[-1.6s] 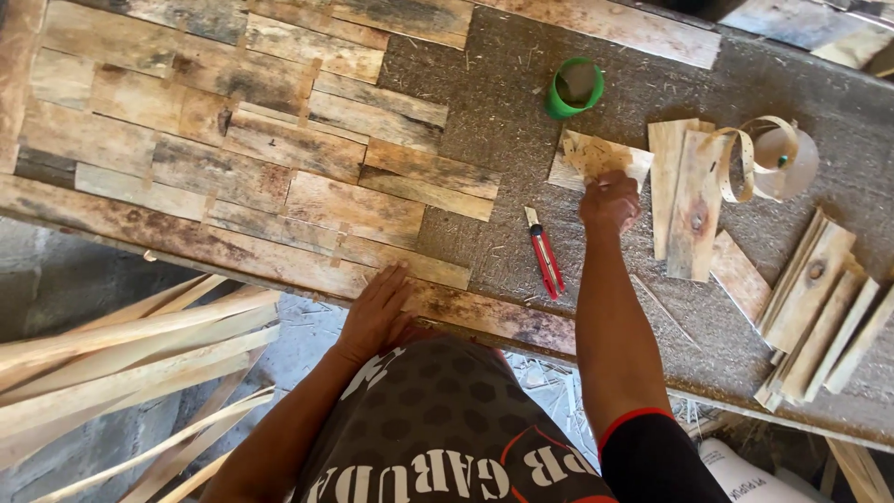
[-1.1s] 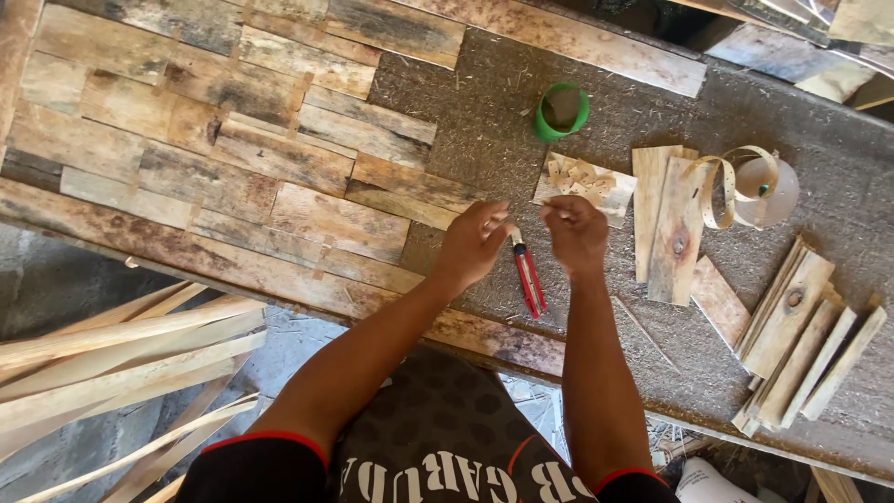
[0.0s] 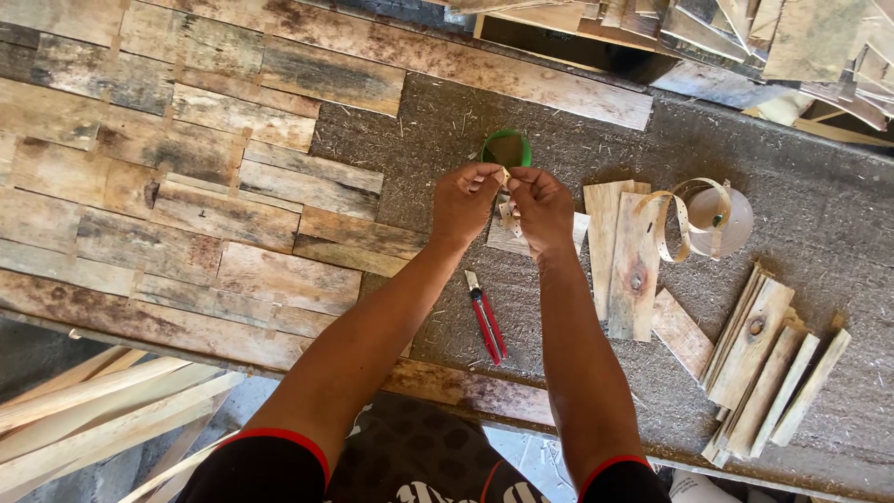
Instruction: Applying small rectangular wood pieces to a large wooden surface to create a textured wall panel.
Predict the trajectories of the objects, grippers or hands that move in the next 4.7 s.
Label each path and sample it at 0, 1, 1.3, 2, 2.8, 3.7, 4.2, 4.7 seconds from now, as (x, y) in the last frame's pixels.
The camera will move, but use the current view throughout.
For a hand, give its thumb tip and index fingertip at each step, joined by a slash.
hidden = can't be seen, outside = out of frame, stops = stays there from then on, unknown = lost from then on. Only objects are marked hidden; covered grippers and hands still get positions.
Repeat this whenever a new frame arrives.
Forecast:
small piece of brown paper tape: (503, 177) (503, 155) (507, 159) (516, 164) (504, 165) (331, 262) (291, 223) (296, 217)
left hand: (500, 175)/(503, 171) (502, 156)/(470, 140) (506, 151)/(469, 139) (508, 161)/(490, 125) (493, 163)/(480, 139) (324, 265)/(308, 250) (292, 266)/(274, 244) (294, 254)/(285, 235)
right hand: (510, 183)/(509, 175) (516, 158)/(527, 148) (515, 158)/(529, 150) (530, 162)/(545, 143) (515, 160)/(525, 157) (342, 253)/(347, 254) (302, 208)/(311, 209) (303, 207)/(309, 208)

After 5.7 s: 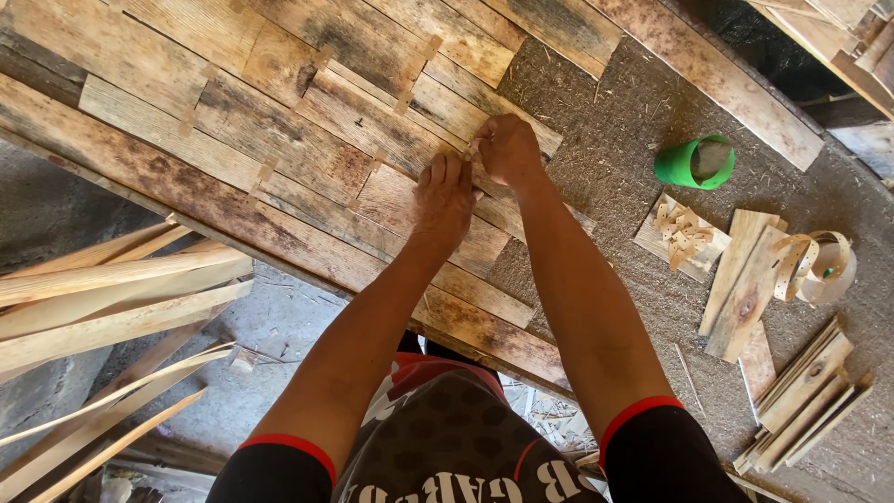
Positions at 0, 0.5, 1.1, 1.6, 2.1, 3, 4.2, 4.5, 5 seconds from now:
left hand: (481, 195)/(462, 153) (478, 196)/(462, 151) (479, 195)/(464, 151) (479, 199)/(465, 152) (479, 191)/(460, 160) (494, 220)/(493, 182) (519, 250)/(513, 201) stops
right hand: (472, 141)/(478, 151) (470, 143)/(478, 147) (469, 136)/(492, 136) (472, 141)/(496, 132) (472, 145)/(496, 132) (598, 185)/(596, 176) (561, 268)/(587, 243) (560, 271)/(589, 247) (623, 273)/(637, 260)

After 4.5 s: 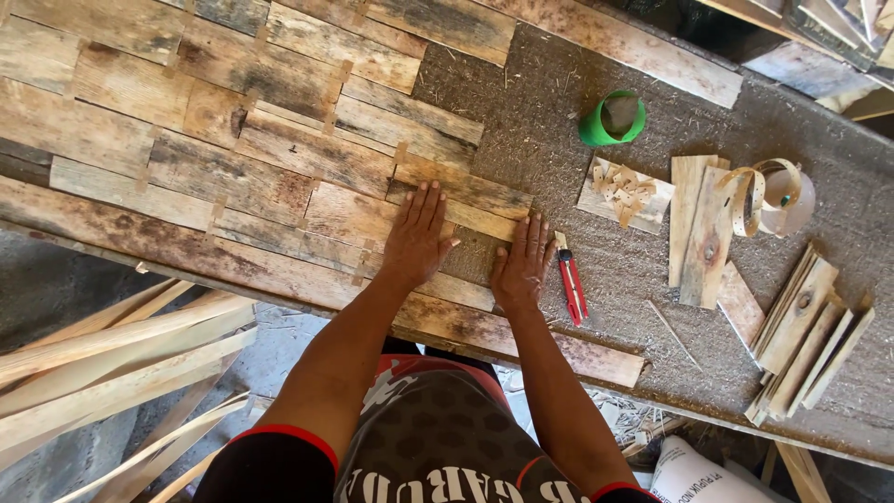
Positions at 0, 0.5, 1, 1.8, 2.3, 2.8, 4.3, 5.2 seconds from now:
small piece of brown paper tape: hidden hidden hidden (612, 201) (614, 188) (632, 151) (635, 113) (605, 115)
left hand: (458, 237)/(442, 191) (457, 239)/(443, 193) (459, 241)/(443, 194) (467, 242)/(452, 195) (616, 184)/(604, 159) (632, 143)/(633, 142) (599, 102)/(575, 89) (604, 108)/(594, 75)
right hand: (503, 246)/(526, 217) (564, 235)/(576, 220) (610, 207)/(618, 200) (605, 201)/(610, 197) (611, 186)/(616, 185) (639, 157)/(639, 156) (648, 120)/(670, 107) (609, 113)/(620, 116)

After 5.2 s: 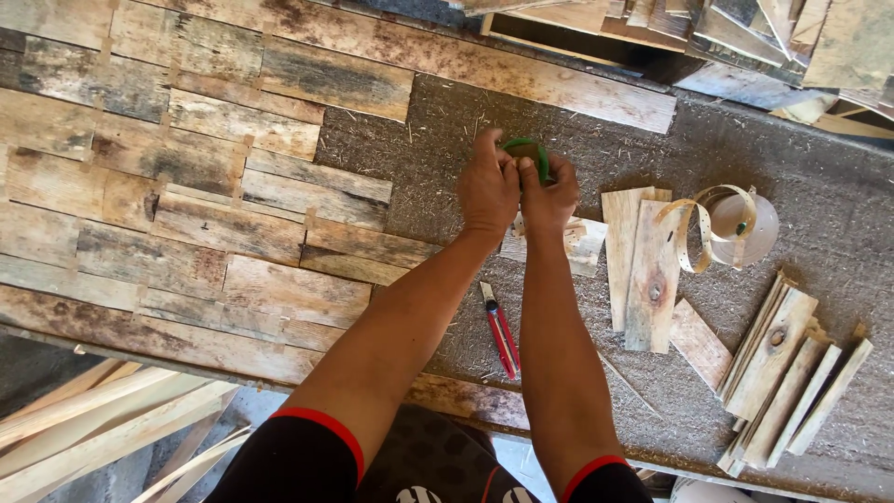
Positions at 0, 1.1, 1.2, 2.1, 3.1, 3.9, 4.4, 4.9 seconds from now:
small piece of brown paper tape: (518, 163) (408, 251) (384, 255) (298, 269) (298, 266) (301, 265) (297, 262) (292, 266)
left hand: (512, 159)/(493, 127) (372, 281)/(361, 269) (343, 306)/(329, 292) (339, 310)/(311, 277) (341, 306)/(308, 273) (341, 307)/(317, 275) (342, 305)/(314, 273) (340, 305)/(306, 271)
right hand: (525, 160)/(542, 159) (418, 246)/(422, 246) (394, 251)/(402, 249) (302, 259)/(312, 261) (298, 259)/(311, 255) (300, 248)/(320, 244) (293, 251)/(318, 243) (292, 257)/(314, 250)

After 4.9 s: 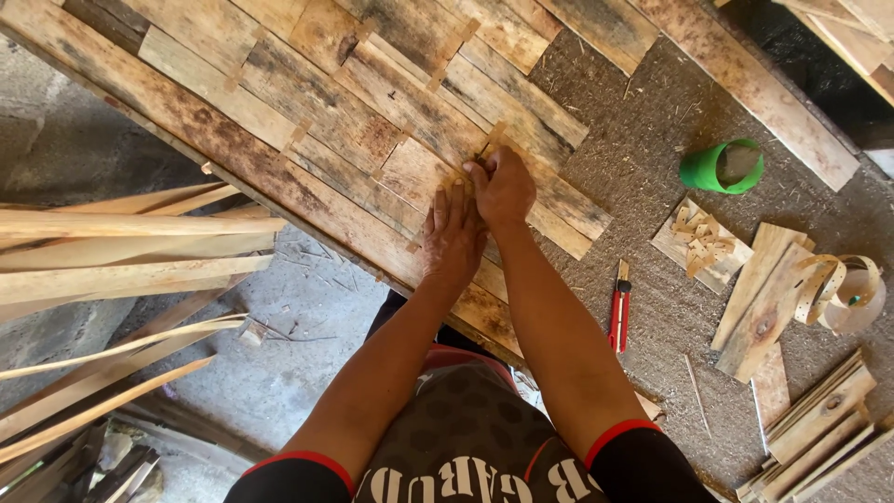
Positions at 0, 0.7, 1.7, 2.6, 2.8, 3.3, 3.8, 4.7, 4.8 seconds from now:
small piece of brown paper tape: (462, 175) (463, 171) (468, 219) stops
left hand: (484, 232)/(471, 186) (484, 227)/(464, 178) (487, 231)/(468, 197) (315, 348)/(316, 338) (314, 352)/(309, 365) (311, 337)/(310, 352) (312, 341)/(317, 350) (333, 353)/(331, 347) (333, 359)/(324, 350)
right hand: (465, 166)/(491, 168) (463, 171)/(488, 163) (624, 358)/(626, 359) (473, 392)/(481, 378) (473, 386)/(473, 389) (475, 401)/(475, 400) (486, 403)/(490, 398) (536, 426)/(538, 422) (567, 406)/(577, 405)

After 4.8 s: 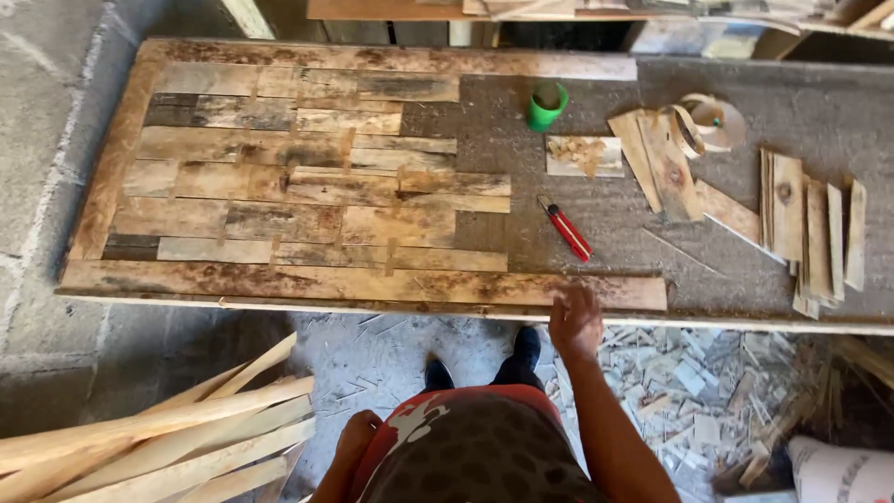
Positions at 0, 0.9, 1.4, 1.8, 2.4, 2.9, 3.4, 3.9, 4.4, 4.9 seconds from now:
wood strip with a dark knot: (786, 205) (786, 205) (786, 205) (734, 194) (742, 205) (785, 218) stops
plain tan wood strip: hidden hidden hidden hidden (695, 214) (700, 212) (735, 212) (721, 204) (768, 206) (714, 182)
wood strip with dark streaks: hidden hidden hidden hidden hidden hidden (701, 211) (706, 205) (738, 190) (721, 186)
left hand: (387, 433)/(377, 432) (489, 334)/(482, 331) (502, 321)/(493, 318) (508, 316)/(499, 313) (504, 316)/(495, 308) (503, 318)/(495, 311) (499, 321)/(489, 312) (502, 319)/(493, 312) (498, 317)/(489, 310) (494, 318)/(485, 310)
right hand: (558, 298)/(563, 291) (591, 248)/(598, 234) (699, 248)/(728, 247) (695, 248)/(719, 250) (745, 257)/(749, 267) (693, 250)/(718, 247) (740, 252)/(739, 240) (697, 249)/(719, 248) (749, 237)/(749, 241) (716, 233)/(708, 230)

